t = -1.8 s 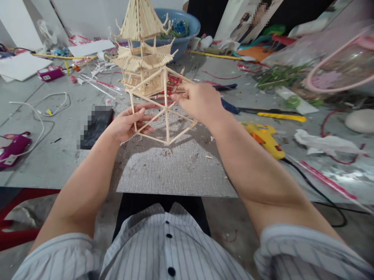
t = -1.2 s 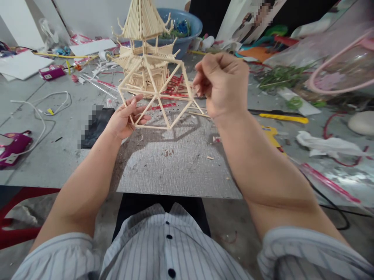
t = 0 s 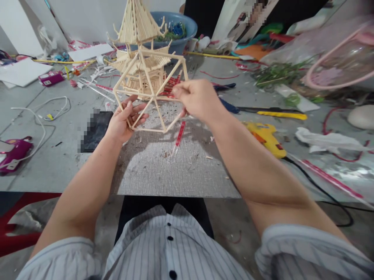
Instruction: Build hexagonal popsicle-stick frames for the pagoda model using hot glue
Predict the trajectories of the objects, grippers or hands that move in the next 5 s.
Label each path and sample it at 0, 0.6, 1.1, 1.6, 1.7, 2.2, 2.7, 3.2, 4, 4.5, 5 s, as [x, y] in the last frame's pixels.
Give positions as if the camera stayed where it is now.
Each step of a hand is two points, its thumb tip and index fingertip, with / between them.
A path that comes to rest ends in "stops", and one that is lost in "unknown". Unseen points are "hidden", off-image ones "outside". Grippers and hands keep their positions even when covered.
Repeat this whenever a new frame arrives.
hexagonal wooden stick frame: [154, 96] [152, 94] [143, 89] [152, 97] [155, 102] [158, 111] [159, 112] [159, 112] [152, 102] [137, 84] [154, 94]
left hand: [132, 101]/[133, 92] [130, 102]/[133, 94] [124, 99]/[123, 90] [132, 102]/[133, 96] [135, 105]/[138, 100] [139, 115]/[136, 105] [139, 120]/[136, 108] [140, 121]/[136, 109] [127, 101]/[131, 100] [115, 99]/[117, 93] [126, 99]/[136, 103]
right hand: [172, 90]/[170, 97] [186, 61]/[184, 81] outside/[246, 57] [181, 78]/[184, 88] [179, 82]/[182, 94] [180, 89]/[177, 96] [181, 86]/[179, 96] [181, 86]/[179, 96] [185, 85]/[185, 94] [171, 87]/[172, 98] [176, 86]/[175, 93]

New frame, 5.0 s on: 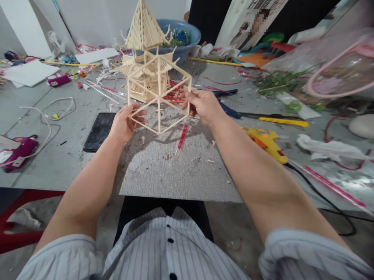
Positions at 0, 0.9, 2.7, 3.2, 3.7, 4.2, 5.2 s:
hexagonal wooden stick frame: [159, 97] [162, 101] [161, 108] [163, 115] [165, 121] [164, 121] [167, 125]
left hand: [132, 101]/[141, 105] [143, 110]/[150, 109] [138, 110]/[148, 112] [142, 115]/[152, 118] [145, 120]/[153, 123] [144, 121]/[153, 124] [150, 125]/[155, 128]
right hand: [181, 90]/[179, 97] [175, 96]/[171, 96] [217, 63]/[216, 75] outside/[329, 24] [273, 23]/[244, 65] [225, 48]/[228, 61] [180, 156]/[179, 166]

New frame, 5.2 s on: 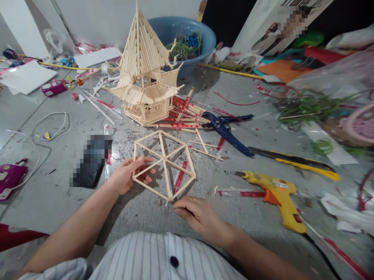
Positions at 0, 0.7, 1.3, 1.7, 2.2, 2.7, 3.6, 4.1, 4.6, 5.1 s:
hexagonal wooden stick frame: [164, 159] [164, 159] [164, 158] [164, 158] [164, 157] [164, 157] [163, 151] [166, 147] [173, 161] [168, 166]
left hand: [145, 159]/[152, 161] [144, 159]/[149, 157] [145, 160]/[149, 156] [144, 159]/[150, 156] [144, 158]/[150, 155] [144, 158]/[150, 155] [143, 157]/[148, 149] [144, 166]/[149, 144] [133, 151]/[144, 146] [130, 140]/[143, 149]
right hand: [175, 207]/[174, 214] [182, 215]/[187, 224] [179, 208]/[178, 213] [186, 214]/[204, 226] [194, 207]/[195, 214] [191, 207]/[198, 219] [192, 195]/[188, 195] [191, 191]/[192, 177] [193, 186]/[196, 182] [191, 187]/[195, 180]

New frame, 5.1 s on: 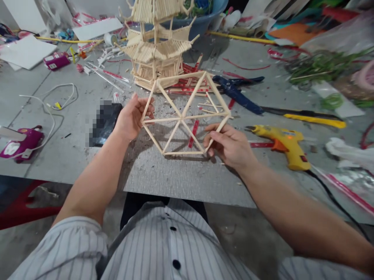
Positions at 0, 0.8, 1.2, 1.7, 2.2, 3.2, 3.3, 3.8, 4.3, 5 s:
hexagonal wooden stick frame: [181, 118] [177, 125] [176, 135] [175, 154] [175, 150] [175, 147] [175, 147] [176, 144] [184, 130] [189, 124]
left hand: [144, 93]/[155, 106] [165, 111]/[158, 99] [125, 77]/[146, 87] [162, 112]/[162, 125] [162, 126]/[163, 114] [152, 109]/[153, 113] [144, 99]/[144, 107] [154, 110]/[150, 107] [147, 101]/[143, 116] [158, 106]/[159, 116]
right hand: [204, 135]/[206, 132] [204, 137]/[204, 134] [207, 139]/[203, 135] [205, 145]/[199, 143] [203, 140]/[197, 139] [201, 138]/[196, 137] [201, 138]/[196, 137] [203, 134]/[199, 134] [220, 124]/[216, 120] [229, 119]/[226, 117]

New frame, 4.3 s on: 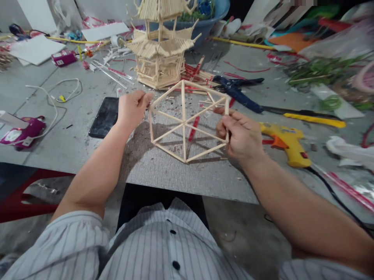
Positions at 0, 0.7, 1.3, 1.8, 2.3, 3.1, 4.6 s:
hexagonal wooden stick frame: [184, 123] [189, 116] [175, 114] [182, 131] [178, 112] [168, 86] [172, 85]
left hand: [149, 94]/[144, 108] [159, 100]/[160, 110] [153, 87]/[150, 105] [163, 96]/[158, 111] [149, 89]/[148, 103] [128, 81]/[134, 95] [126, 80]/[133, 93]
right hand: [219, 116]/[216, 113] [228, 110]/[226, 109] [200, 111]/[204, 98] [177, 90]/[188, 100] [293, 56]/[261, 93] [204, 104]/[193, 107] [206, 96]/[206, 109]

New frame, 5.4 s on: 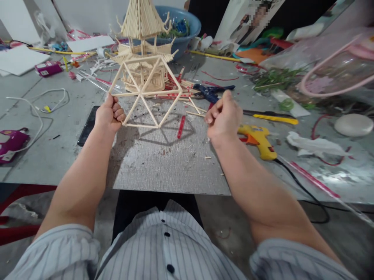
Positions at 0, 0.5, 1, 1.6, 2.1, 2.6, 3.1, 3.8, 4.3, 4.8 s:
hexagonal wooden stick frame: [141, 93] [151, 109] [149, 130] [151, 133] [153, 135] stops
thin wooden stick: [195, 114] [195, 114] [195, 114] [195, 114] [195, 114] [195, 114] [209, 99] [146, 153] [146, 154] [146, 151]
red and clear plastic wrapper: [181, 129] [181, 129] [185, 124] [190, 118] [193, 129] stops
left hand: [107, 92]/[113, 102] [125, 99]/[127, 109] [139, 116]/[137, 115] [150, 130]/[147, 127] [147, 127]/[144, 129] [148, 126]/[148, 126] [153, 134]/[153, 126] stops
right hand: [225, 89]/[219, 110] [177, 112]/[179, 112] unknown

